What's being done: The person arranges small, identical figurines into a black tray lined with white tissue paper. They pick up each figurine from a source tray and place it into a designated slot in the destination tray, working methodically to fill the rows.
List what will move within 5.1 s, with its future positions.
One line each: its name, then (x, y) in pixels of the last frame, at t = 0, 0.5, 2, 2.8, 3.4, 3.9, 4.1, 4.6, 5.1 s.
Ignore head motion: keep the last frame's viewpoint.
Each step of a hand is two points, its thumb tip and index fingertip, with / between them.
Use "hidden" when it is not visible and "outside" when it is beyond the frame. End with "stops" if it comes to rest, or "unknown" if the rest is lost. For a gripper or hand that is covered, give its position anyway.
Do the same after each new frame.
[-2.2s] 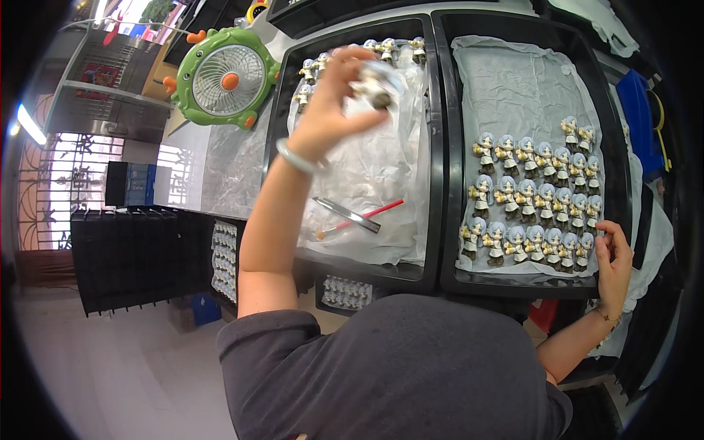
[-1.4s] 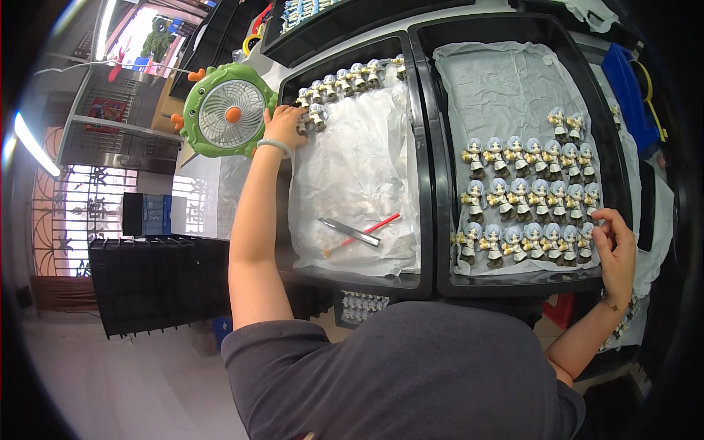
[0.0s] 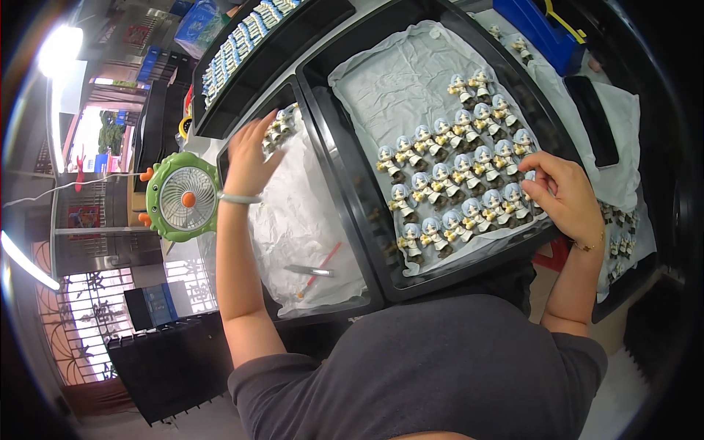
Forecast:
blue-haired figurine: (460, 89) (449, 93) (249, 206) (263, 168) (260, 174) stops
blue-haired figurine: (480, 85) (480, 85) (480, 85) (480, 85) (480, 85) (406, 88) (334, 169) (324, 243) (329, 243)
left hand: (284, 155)/(277, 117) (443, 86)/(429, 71) (277, 214)/(245, 180) (273, 184)/(261, 157) (451, 89)/(449, 68) (406, 82)/(412, 62) (347, 204)/(342, 123) (347, 257)/(335, 203) (359, 258)/(334, 212)
right hand: (528, 186)/(531, 170) (521, 190)/(522, 175) (539, 170)/(537, 160) (532, 180)/(531, 166) (529, 190)/(530, 174) (527, 193)/(529, 176) (532, 186)/(531, 171) (534, 174)/(531, 163) (536, 169)/(535, 159)

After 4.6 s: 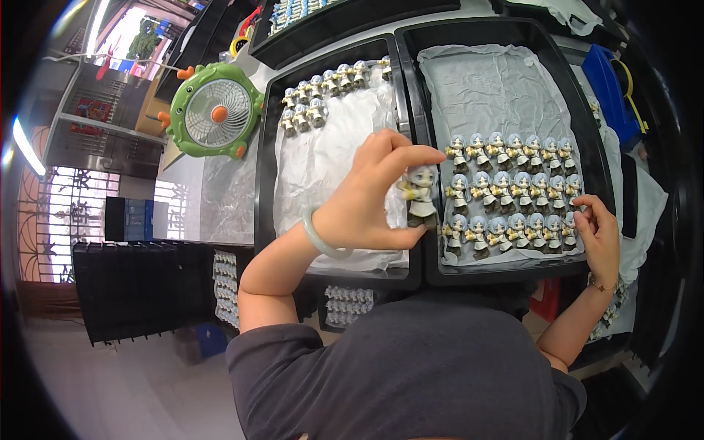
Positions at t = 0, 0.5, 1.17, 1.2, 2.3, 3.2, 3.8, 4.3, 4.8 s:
blue-haired figurine: (420, 196) (416, 199) (330, 106) (331, 106) hidden (335, 107) stops
blue-haired figurine: (456, 152) (456, 152) (456, 152) (456, 152) (456, 152) (473, 150) (439, 155) (420, 190) (400, 192)
left hand: (416, 223)/(438, 163) (422, 229)/(420, 172) (333, 121)/(328, 87) (334, 122)/(330, 88) (368, 88)/(365, 59) (451, 151)/(445, 142) (416, 172)/(429, 122) (420, 240)/(434, 157) (408, 193)/(411, 177)

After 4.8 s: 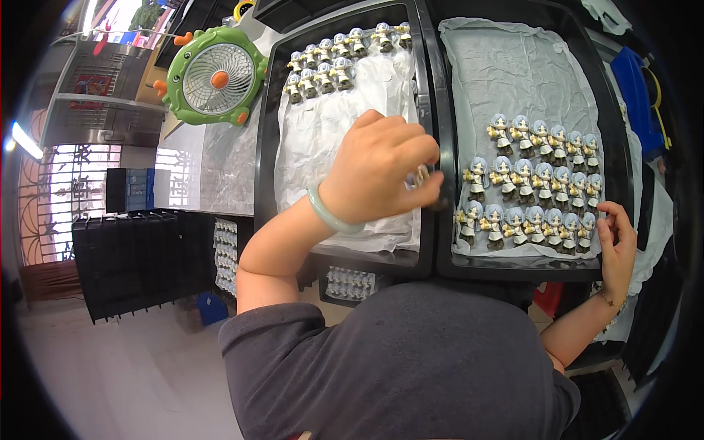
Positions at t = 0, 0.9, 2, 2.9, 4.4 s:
blue-haired figurine: (418, 176) (362, 84) (363, 70) stops
blue-haired figurine: (499, 131) (499, 131) (494, 110) (461, 186) (375, 61)
left hand: (424, 174)/(428, 157) (372, 84)/(360, 79) (493, 110)/(494, 89) (451, 213)/(484, 153) (374, 60)/(381, 26)

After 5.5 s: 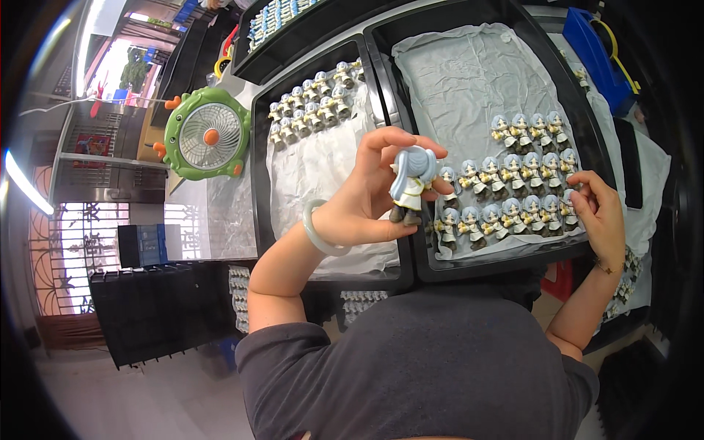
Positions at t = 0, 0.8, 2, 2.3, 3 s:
blue-haired figurine: (410, 185) (411, 197) (359, 96) (360, 95) (368, 93)
blue-haired figurine: (502, 131) (502, 131) (502, 131) (502, 131) (423, 136)
left hand: (414, 227)/(414, 132) (411, 228)/(407, 161) (350, 110)/(346, 84) (425, 101)/(440, 75) (416, 141)/(436, 102)

